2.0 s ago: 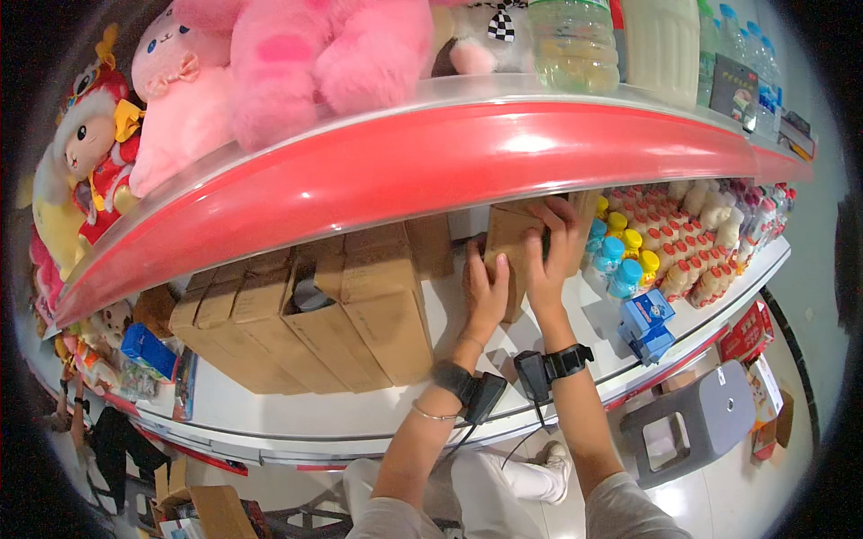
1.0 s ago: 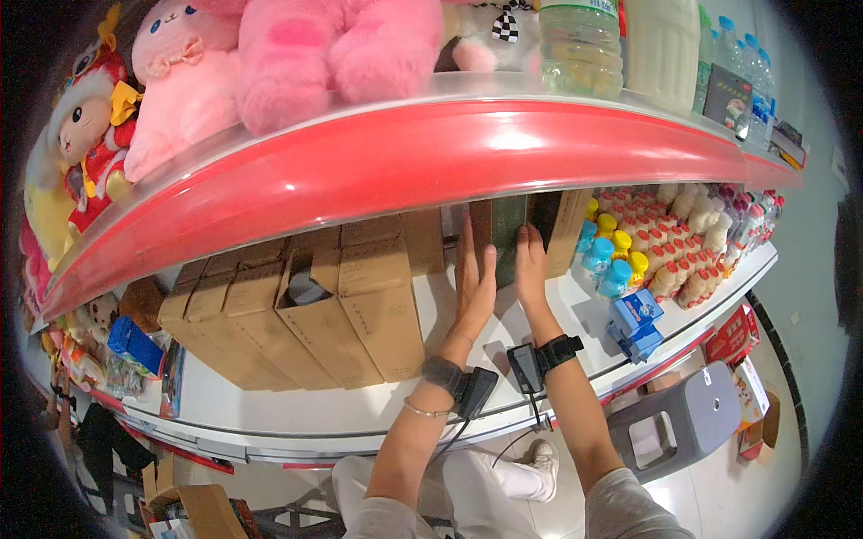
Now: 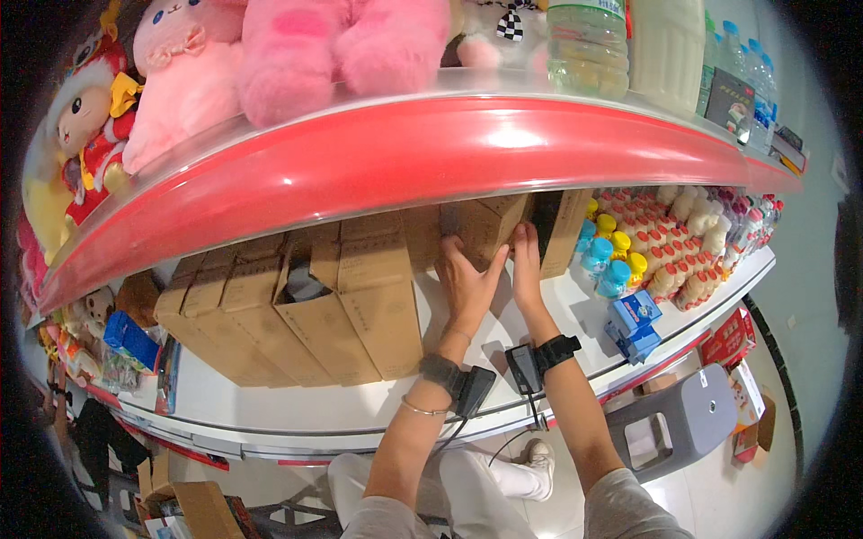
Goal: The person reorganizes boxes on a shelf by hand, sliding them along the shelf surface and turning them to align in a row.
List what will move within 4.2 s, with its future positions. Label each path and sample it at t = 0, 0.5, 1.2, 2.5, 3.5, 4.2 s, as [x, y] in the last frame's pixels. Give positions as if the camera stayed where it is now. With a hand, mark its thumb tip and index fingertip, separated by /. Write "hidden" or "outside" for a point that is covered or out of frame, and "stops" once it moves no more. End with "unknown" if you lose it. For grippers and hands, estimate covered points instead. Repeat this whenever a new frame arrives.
brown cardboard box with dark side: [488, 232] [497, 228] [500, 229] [527, 220] stops
brown cardboard box with dark green side: [561, 230] [561, 230] [561, 230] [561, 230] [562, 232] [495, 248]
left hand: [504, 252]/[460, 238] [498, 254]/[480, 237] [508, 263]/[495, 225] [451, 252]/[429, 228] [465, 259]/[441, 228] [497, 252]/[467, 227]
right hand: [523, 229]/[513, 224] [527, 228]/[512, 229] [523, 230]/[513, 221] [470, 263]/[483, 223] [513, 240]/[540, 213] [519, 230]/[508, 227]

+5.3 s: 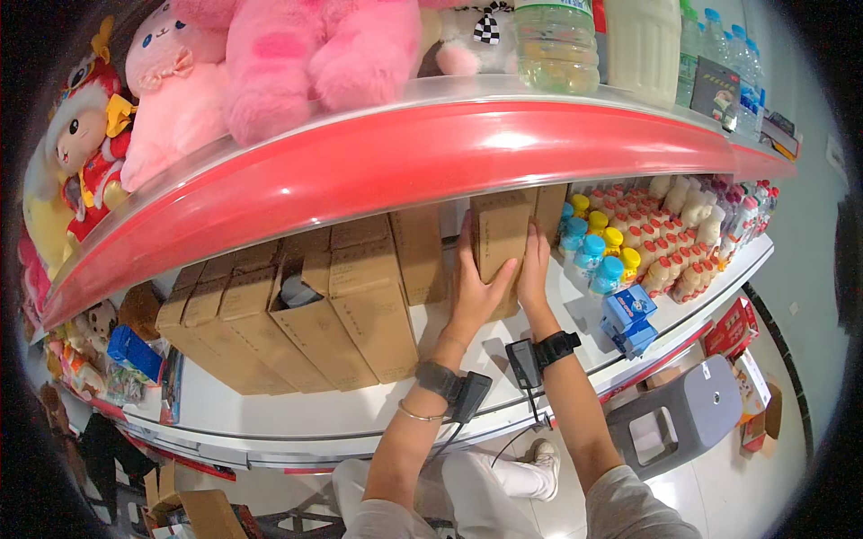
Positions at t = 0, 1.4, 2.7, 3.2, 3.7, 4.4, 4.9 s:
brown cardboard box with dark green side: [500, 248] [496, 249] [432, 266] stops
left hand: [513, 263]/[469, 223] [512, 262]/[465, 223] [512, 281]/[522, 264] [521, 283]/[524, 271] [500, 273]/[475, 244] [495, 275]/[474, 250] [493, 268]/[459, 241]
right hand: [532, 229]/[525, 219] [526, 229]/[514, 222] [486, 277]/[479, 261] [483, 297]/[474, 280] [514, 246]/[536, 226] [509, 246]/[532, 225] [500, 251]/[525, 228]

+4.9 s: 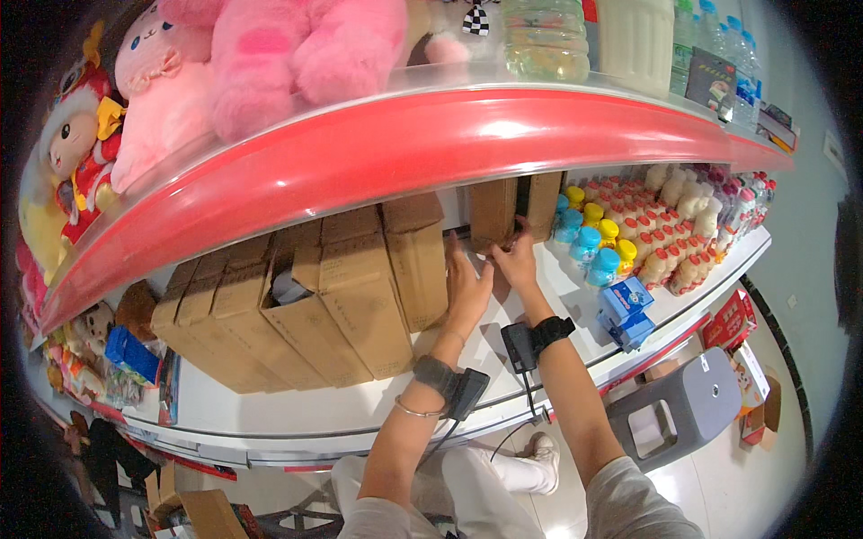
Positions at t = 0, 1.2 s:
brown cardboard box with dark side: [492, 213] [508, 224]
left hand: [488, 262]/[453, 235] [516, 266]/[464, 231]
right hand: [495, 245]/[520, 222] [532, 222]/[512, 229]

